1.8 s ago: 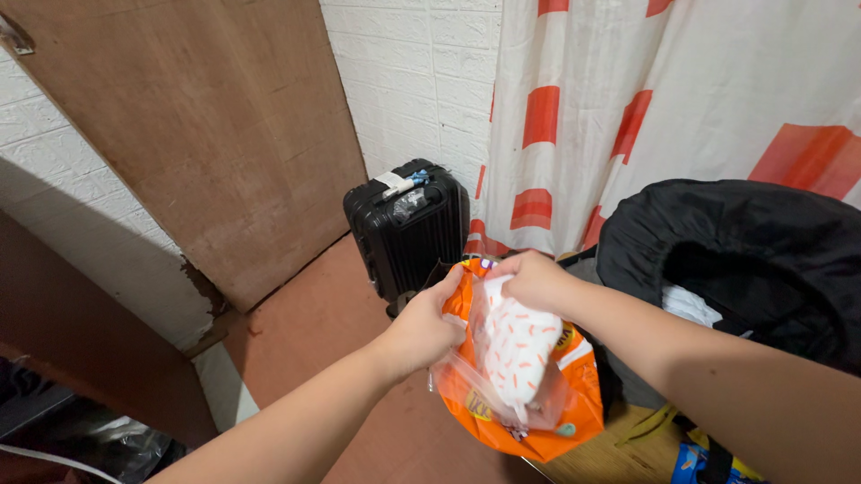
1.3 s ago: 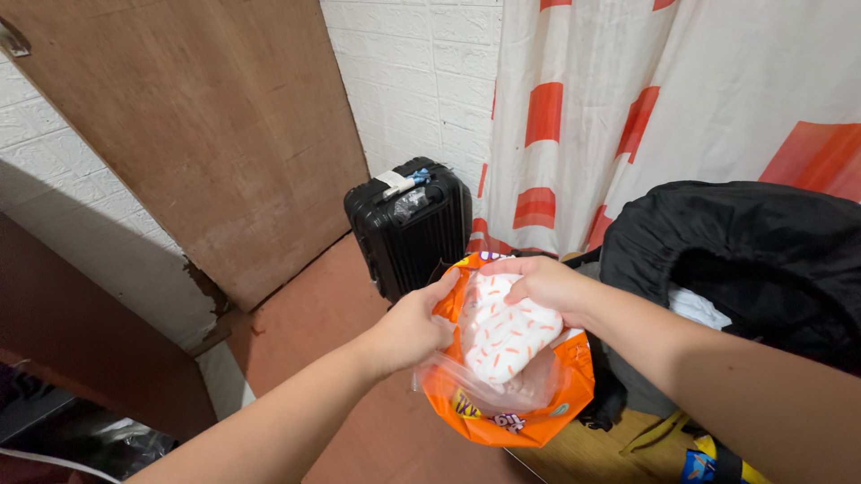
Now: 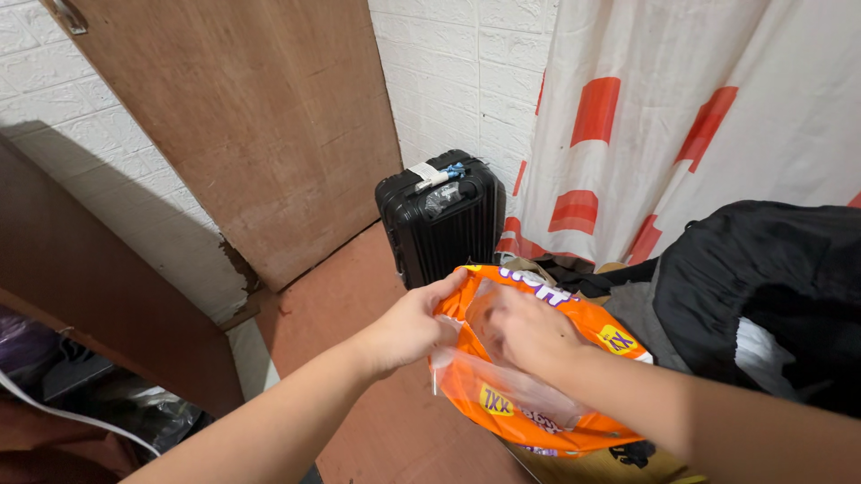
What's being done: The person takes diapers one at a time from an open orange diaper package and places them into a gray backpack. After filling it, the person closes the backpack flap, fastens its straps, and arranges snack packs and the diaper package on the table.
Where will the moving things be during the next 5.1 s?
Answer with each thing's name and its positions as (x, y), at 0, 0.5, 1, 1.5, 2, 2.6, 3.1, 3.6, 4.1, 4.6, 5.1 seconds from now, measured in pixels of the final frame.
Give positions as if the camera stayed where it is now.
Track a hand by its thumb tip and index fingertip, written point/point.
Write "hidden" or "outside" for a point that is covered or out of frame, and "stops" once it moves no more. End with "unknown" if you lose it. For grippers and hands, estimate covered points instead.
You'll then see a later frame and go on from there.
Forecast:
orange diaper package: (538, 374) (530, 367) (515, 382) (542, 381) (523, 385) (573, 384) (574, 391) (557, 384) (583, 411) (584, 407) (585, 404)
white patterned diaper: (566, 354) (557, 375) (573, 372) (589, 369) (588, 368) (587, 366) (564, 364) (555, 364) (580, 386) stops
white patterned diaper: (761, 356) (761, 356) (761, 356) (761, 356) (761, 356) (761, 356) (761, 356) (761, 356) (761, 356) (761, 356) (726, 349)
left hand: (455, 331)/(465, 270) (450, 340)/(462, 279) (448, 353)/(452, 294) (452, 349)/(457, 291) (444, 359)/(459, 297) (477, 351)/(498, 299) (474, 383)/(495, 297) (488, 323)/(490, 336) (477, 260)/(528, 334) (454, 233)/(531, 327) (436, 231)/(526, 326)
right hand: (510, 344)/(501, 333) (485, 370)/(470, 355) (426, 382)/(416, 374) (498, 372)/(485, 362) (458, 376)/(449, 367) (530, 298)/(520, 335) (733, 224)/(618, 267) (782, 273)/(645, 291) outside/(801, 308) (798, 299)/(750, 312) (728, 378)/(727, 347)

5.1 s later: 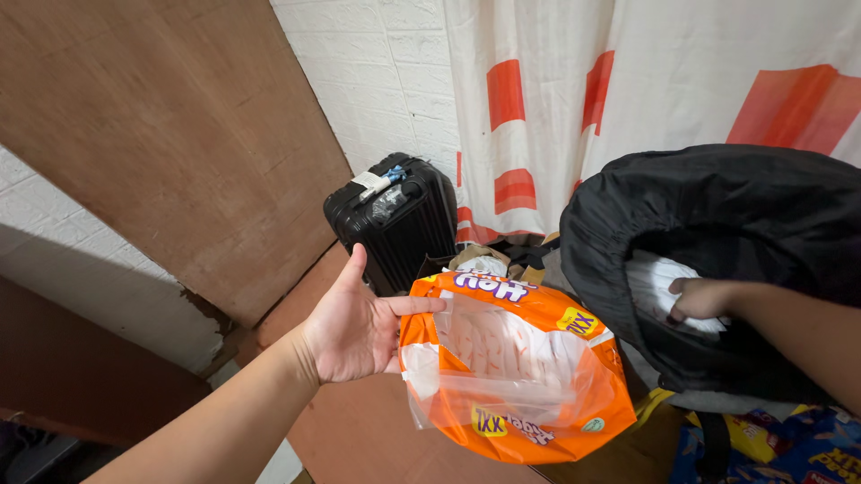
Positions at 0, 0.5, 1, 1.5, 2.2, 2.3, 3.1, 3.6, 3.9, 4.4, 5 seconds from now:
orange diaper package: (514, 367) (517, 371) (527, 368) (523, 383) (505, 379) (502, 385) (528, 382) (536, 381) (539, 389) (532, 391) (534, 384)
white patterned diaper: (669, 292) (668, 287) (755, 273) (600, 332) (574, 354) (565, 363) (556, 352) (575, 341) (572, 351) (542, 349) (575, 344)
left hand: (355, 240)/(452, 309) (366, 243)/(459, 310) (393, 240)/(471, 307) (412, 228)/(478, 293) (419, 229)/(499, 293) (426, 237)/(500, 306) (449, 267)/(502, 322) (436, 274)/(494, 327) (439, 279)/(491, 326) (438, 278)/(488, 327) (427, 270)/(480, 321)
right hand: (678, 317)/(674, 289) (663, 331)/(670, 299) (775, 249)/(739, 229) (589, 259)/(572, 249) (556, 352)/(497, 297) (560, 354)/(508, 293) (552, 338)/(540, 308) (643, 327)/(643, 324) (671, 388)/(624, 362) (588, 393)/(583, 378) (579, 341)/(545, 330)

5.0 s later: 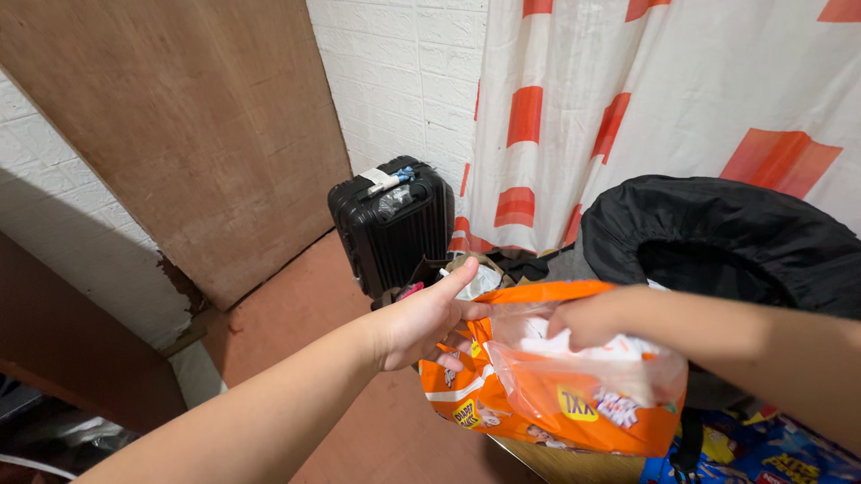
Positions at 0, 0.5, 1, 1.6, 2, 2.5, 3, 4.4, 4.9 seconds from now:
orange diaper package: (554, 374) (565, 385) (573, 386) (583, 381) (587, 382) (591, 382) (585, 384) (554, 393) (571, 397)
white patterned diaper: (579, 350) (574, 351) (612, 366) (619, 362) (618, 363) (621, 368) (619, 365) hidden hidden
white patterned diaper: (674, 297) (674, 297) (674, 297) (674, 297) (664, 305) (658, 301) (674, 312) (601, 386) (582, 368)
left hand: (471, 257)/(501, 315) (485, 265)/(522, 323) (484, 262)/(521, 330) (471, 245)/(520, 324) (459, 238)/(516, 322) (457, 240)/(514, 324) (468, 245)/(521, 324) (508, 344)/(523, 321) (527, 330)/(530, 352)
right hand: (578, 350)/(545, 337) (618, 405)/(568, 375) (618, 354)/(586, 359) (690, 249)/(671, 277) (669, 315)/(672, 304) (650, 338)/(677, 305) (664, 322)/(647, 299) (552, 350)/(530, 356) (589, 381)/(570, 374)

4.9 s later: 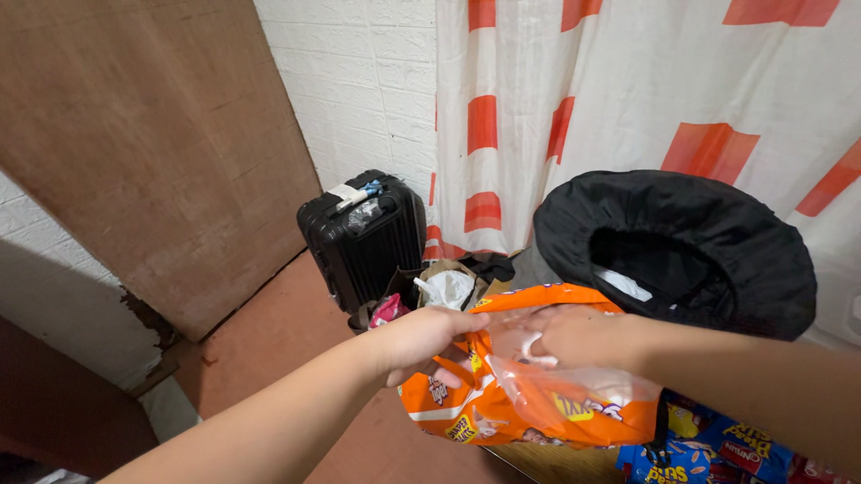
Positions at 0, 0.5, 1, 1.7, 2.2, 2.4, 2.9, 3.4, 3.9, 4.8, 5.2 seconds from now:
orange diaper package: (531, 376) (534, 378) (544, 379) (537, 364) (540, 358) (541, 358) (537, 356) (534, 348) (532, 358) (529, 366) (530, 359)
white patterned diaper: (541, 350) (572, 353) (593, 359) (577, 343) (579, 340) (585, 345) (584, 349) (587, 341) (586, 346) hidden hidden
white patterned diaper: (624, 285) (624, 285) (624, 285) (624, 285) (613, 281) (607, 278) (616, 282) (656, 267) (794, 242) (574, 355) (586, 355)
left hand: (486, 318)/(493, 340) (474, 301)/(496, 332) (470, 276)/(504, 327) (438, 242)/(490, 309) (427, 227)/(482, 297) (422, 224)/(477, 296) (421, 216)/(473, 287) (443, 210)/(482, 281) (443, 216)/(481, 285) (488, 233)/(514, 287) (472, 234)/(498, 289)
right hand: (554, 364)/(537, 361) (559, 389)/(549, 389) (579, 279)/(550, 312) (647, 234)/(625, 260) (614, 299)/(618, 290) (611, 311)/(612, 296) (613, 315)/(608, 306) (639, 283)/(621, 267) (761, 197)/(732, 173) (551, 301)/(534, 287) (587, 328)/(578, 330)

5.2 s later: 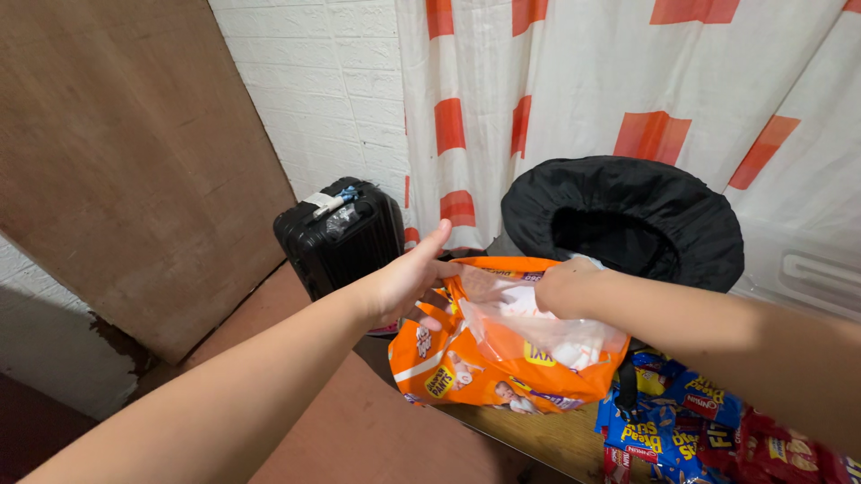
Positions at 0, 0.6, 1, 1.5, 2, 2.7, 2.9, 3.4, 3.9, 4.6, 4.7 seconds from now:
orange diaper package: (506, 336) (501, 338) (507, 342) (518, 348) (523, 351) (525, 339) (522, 341) (521, 341) (526, 347) (525, 361) (524, 366)
white patterned diaper: (545, 316) (547, 330) (548, 326) (560, 329) (561, 333) hidden hidden hidden hidden hidden hidden
white patterned diaper: hidden (594, 272) (594, 272) (594, 272) (594, 272) (581, 282) (577, 282) (578, 274) (663, 254) (616, 306) (587, 322)
left hand: (444, 223)/(474, 276) (427, 226)/(458, 278) (425, 224)/(466, 279) (416, 220)/(467, 283) (418, 211)/(474, 283) (415, 203)/(473, 274) (409, 205)/(469, 276) (417, 209)/(471, 276) (456, 226)/(480, 281) (486, 236)/(508, 287) (489, 237)/(506, 284)
right hand: (561, 308)/(552, 311) (529, 343)/(528, 336) (550, 257)/(533, 285) (638, 254)/(626, 274) (622, 310)/(611, 296) (592, 302)/(592, 286) (585, 301)/(582, 293) (572, 298)/(574, 286) (680, 234)/(654, 230) (606, 260)/(587, 247) (592, 282)/(567, 269)

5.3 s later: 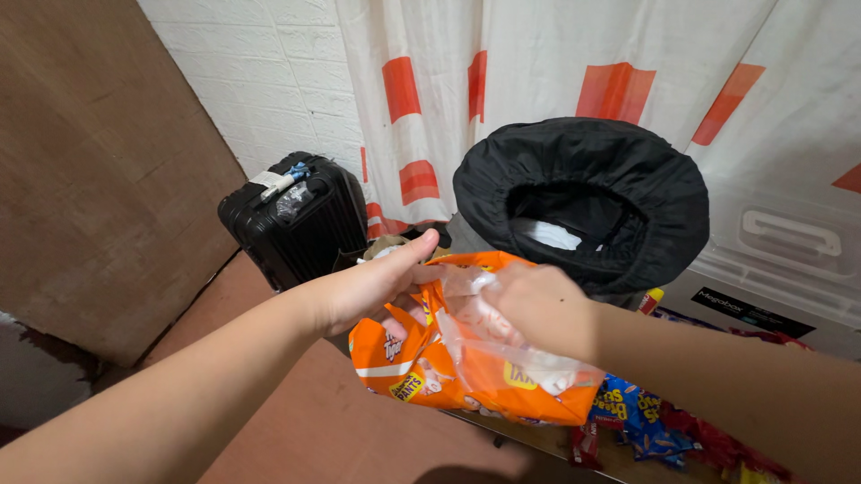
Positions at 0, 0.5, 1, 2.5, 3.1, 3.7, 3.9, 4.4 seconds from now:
orange diaper package: (474, 347) (478, 347) (484, 333) (486, 325) (489, 325) (485, 335) (482, 333) (469, 356)
white patterned diaper: (495, 316) (518, 316) (519, 309) (505, 295) (511, 296) (519, 310) (523, 312) hidden
white patterned diaper: (549, 235) (549, 235) hidden (538, 251) (544, 245) (593, 210) (625, 162) (511, 296)
left hand: (431, 234)/(458, 282) (427, 234)/(451, 283) (391, 202)/(448, 270) (374, 192)/(439, 267) (379, 195)/(441, 268) (429, 287)/(436, 264) (427, 295)/(439, 258) (436, 293)/(438, 276)
right hand: (505, 326)/(499, 312) (489, 339)/(494, 315) (539, 177)/(499, 204) (549, 276)/(558, 245) (545, 276)/(534, 255) (613, 180)/(583, 169) (662, 120)/(635, 96) (535, 251)/(509, 239)

